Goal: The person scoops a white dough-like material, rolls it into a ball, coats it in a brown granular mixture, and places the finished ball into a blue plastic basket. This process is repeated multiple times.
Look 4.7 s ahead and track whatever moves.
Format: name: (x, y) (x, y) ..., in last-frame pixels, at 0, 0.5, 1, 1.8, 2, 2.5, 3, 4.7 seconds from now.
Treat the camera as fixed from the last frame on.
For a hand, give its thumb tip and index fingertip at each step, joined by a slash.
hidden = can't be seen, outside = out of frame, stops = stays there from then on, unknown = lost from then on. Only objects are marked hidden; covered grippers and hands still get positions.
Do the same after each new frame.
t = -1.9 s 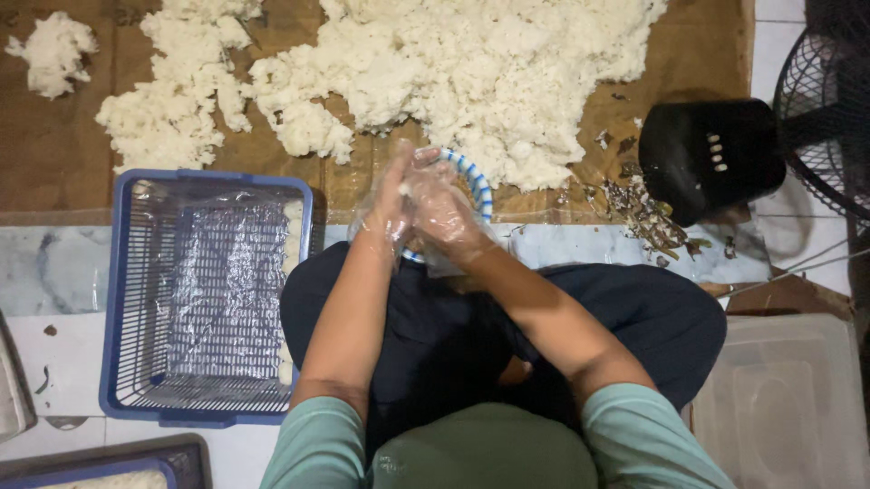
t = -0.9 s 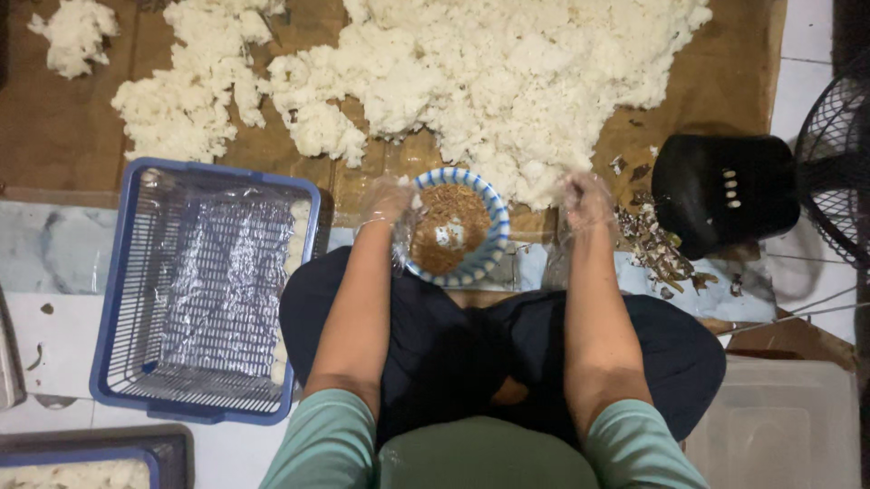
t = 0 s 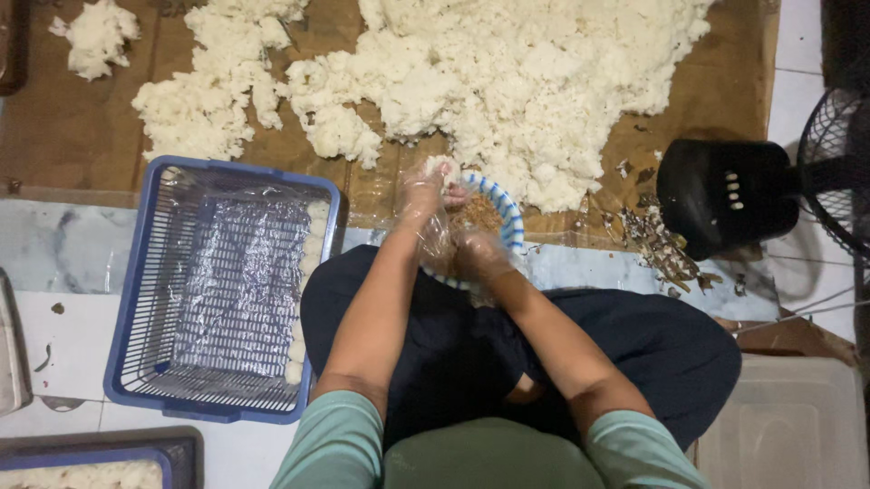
white filled rice ball: (442, 170) (457, 181) (451, 179) (448, 198) (448, 196) (469, 178) (445, 189) (236, 242)
left hand: (449, 163)/(447, 159) (441, 175)/(454, 182) (431, 153)/(452, 153) (441, 168)/(465, 185) (434, 162)/(457, 178) (436, 147)/(464, 159) (441, 159)/(447, 161) (262, 242)/(258, 234)
right hand: (446, 261)/(453, 254) (473, 189)/(473, 178) (481, 193)/(480, 192) (446, 204)/(440, 179) (441, 201)/(444, 166) (467, 161)/(465, 142) (445, 191)/(439, 173) (560, 158)/(557, 155)

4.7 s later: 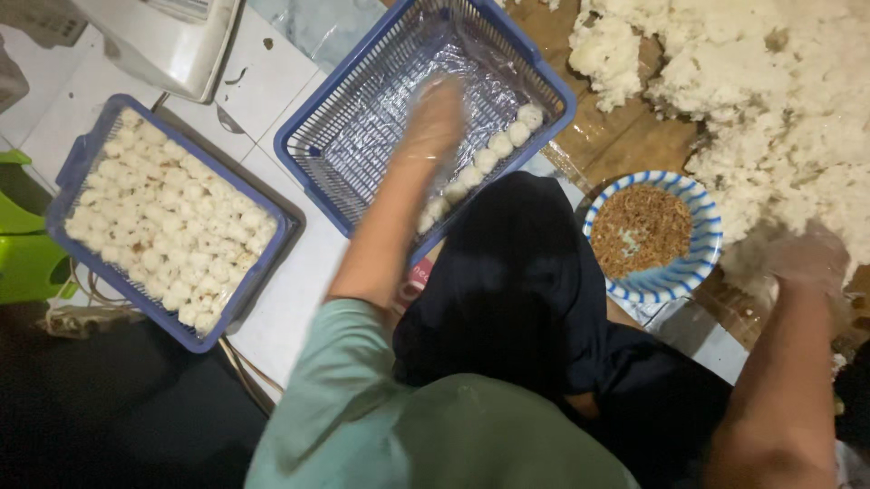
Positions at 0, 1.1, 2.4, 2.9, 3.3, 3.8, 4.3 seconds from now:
white filled rice ball: (440, 92) (400, 224) stops
white filled rice ball: hidden hidden (699, 185) (714, 189) (706, 197) (688, 200) (729, 159)
left hand: (458, 108)/(459, 98) (695, 160)/(689, 160) (675, 163)/(695, 159) (686, 185)/(704, 171) (680, 150)/(692, 174) (700, 152)/(669, 178) (696, 130)/(680, 160)
right hand: (792, 236)/(793, 230) (785, 220)/(793, 210) (692, 210)/(687, 210) (695, 201)/(694, 195) (696, 225)/(704, 197) (669, 178)/(647, 189) (692, 175)/(709, 146)

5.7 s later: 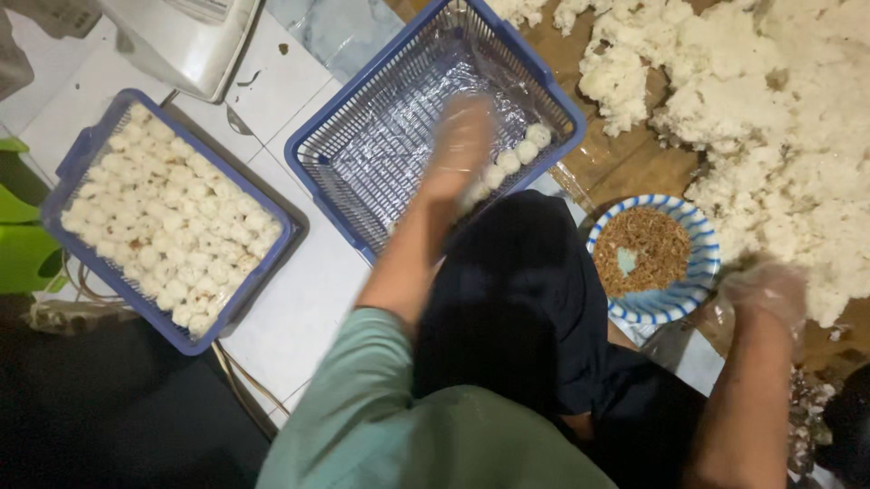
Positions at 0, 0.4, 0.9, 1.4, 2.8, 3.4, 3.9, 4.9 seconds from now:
white filled rice ball: (469, 115) (391, 214) stops
white filled rice ball: hidden hidden hidden (803, 284) (695, 201) (726, 229) (722, 221) (689, 229)
left hand: (494, 130)/(490, 138) (408, 213)/(400, 206) (753, 224)/(757, 209) (693, 179)/(680, 169) (676, 192)/(670, 172) (690, 210)/(702, 207) (676, 207)/(702, 197) (676, 171)/(665, 196)
right hand: (733, 262)/(746, 260) (764, 267)/(766, 270) (732, 285)/(733, 283) (760, 268)/(771, 257) (579, 258)/(587, 259) (705, 227)/(704, 222) (692, 255)/(697, 252) (660, 213)/(660, 197)

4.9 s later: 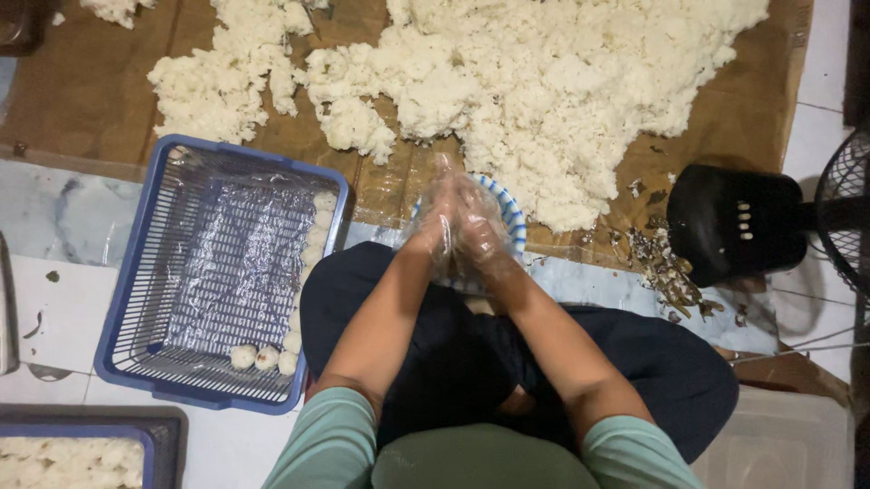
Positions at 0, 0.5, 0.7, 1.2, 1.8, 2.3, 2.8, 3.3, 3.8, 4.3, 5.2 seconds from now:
white filled rice ball: (455, 206) (478, 185) (452, 178) (462, 197) (458, 198) (305, 180) (240, 349) (224, 350) stops
white filled rice ball: hidden hidden hidden hidden hidden hidden hidden (593, 181) (462, 195) (458, 174) (467, 178)
left hand: (445, 160)/(462, 178) (451, 151)/(471, 169) (443, 153)/(459, 174) (449, 168)/(457, 182) (473, 176)/(477, 183) (355, 180)/(347, 165) (276, 344)/(256, 333) (487, 175)/(484, 165) (463, 168)/(481, 178) (447, 149)/(462, 152) (466, 174)/(473, 162)
right hand: (444, 202)/(436, 191) (482, 158)/(472, 163) (465, 185)/(454, 159) (477, 201)/(468, 192) (542, 194)/(537, 187) (599, 210)/(610, 205) (624, 185)/(619, 174) (584, 172)/(587, 174) (473, 197)/(464, 179) (467, 213)/(479, 215) (472, 180)/(476, 181)

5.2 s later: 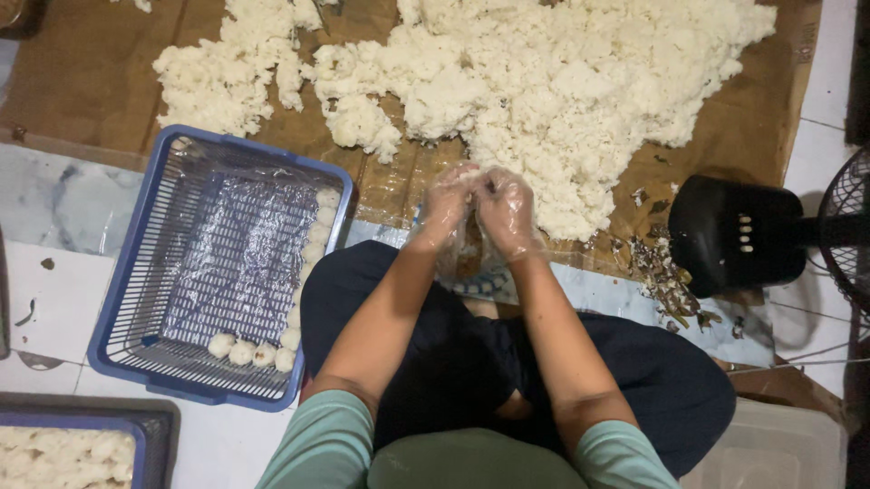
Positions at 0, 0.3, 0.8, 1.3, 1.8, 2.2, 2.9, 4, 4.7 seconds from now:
white filled rice ball: (472, 179) (467, 184) (463, 199) (480, 195) (460, 194) (458, 184) (458, 201) (198, 344) (198, 344)
white filled rice ball: hidden hidden hidden hidden hidden hidden hidden (618, 211) (459, 204)
left hand: (470, 176)/(477, 164) (466, 180)/(472, 163) (445, 160)/(473, 181) (459, 163)/(468, 176) (458, 156)/(461, 168) (449, 150)/(468, 183) (474, 177)/(476, 165) (272, 232)/(242, 230) (456, 158)/(489, 178)
right hand: (477, 182)/(480, 183) (486, 202)/(495, 192) (460, 200)/(460, 189) (494, 165)/(483, 185) (465, 196)/(462, 187) (499, 184)/(486, 166) (565, 173)/(570, 164) (615, 191)/(609, 195) (468, 204)/(458, 177)

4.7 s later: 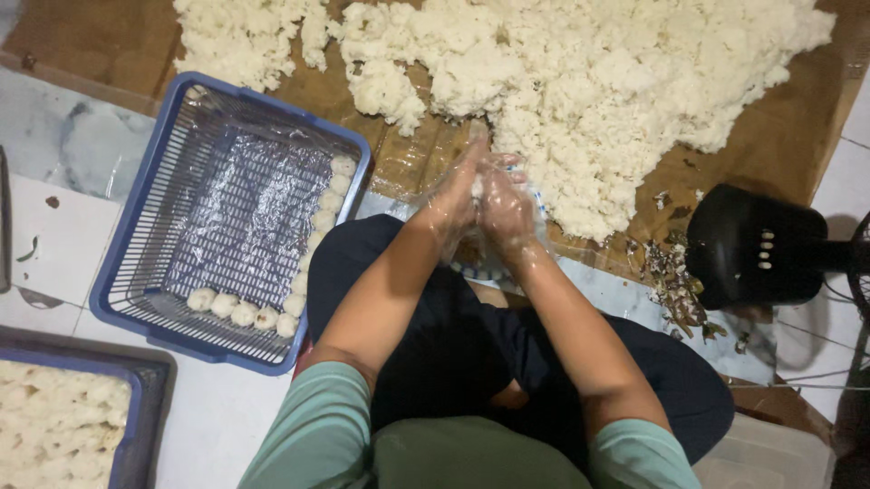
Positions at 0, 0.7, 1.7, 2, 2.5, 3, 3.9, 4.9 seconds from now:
white filled rice ball: (478, 186) (480, 149) (487, 160) (485, 181) (494, 180) (481, 153) (481, 179) (286, 135)
left hand: (481, 139)/(512, 163) (484, 140)/(479, 126) (463, 133)/(492, 140) (459, 125)/(486, 152) (487, 134)/(499, 170) (472, 133)/(473, 133) (478, 137)/(480, 159) (312, 143)/(303, 129)
right hand: (488, 187)/(482, 159) (459, 232)/(467, 220) (517, 185)/(510, 179) (502, 187)/(495, 175) (494, 172)/(490, 167) (489, 159)/(482, 130) (489, 182)/(482, 164) (618, 204)/(623, 197)

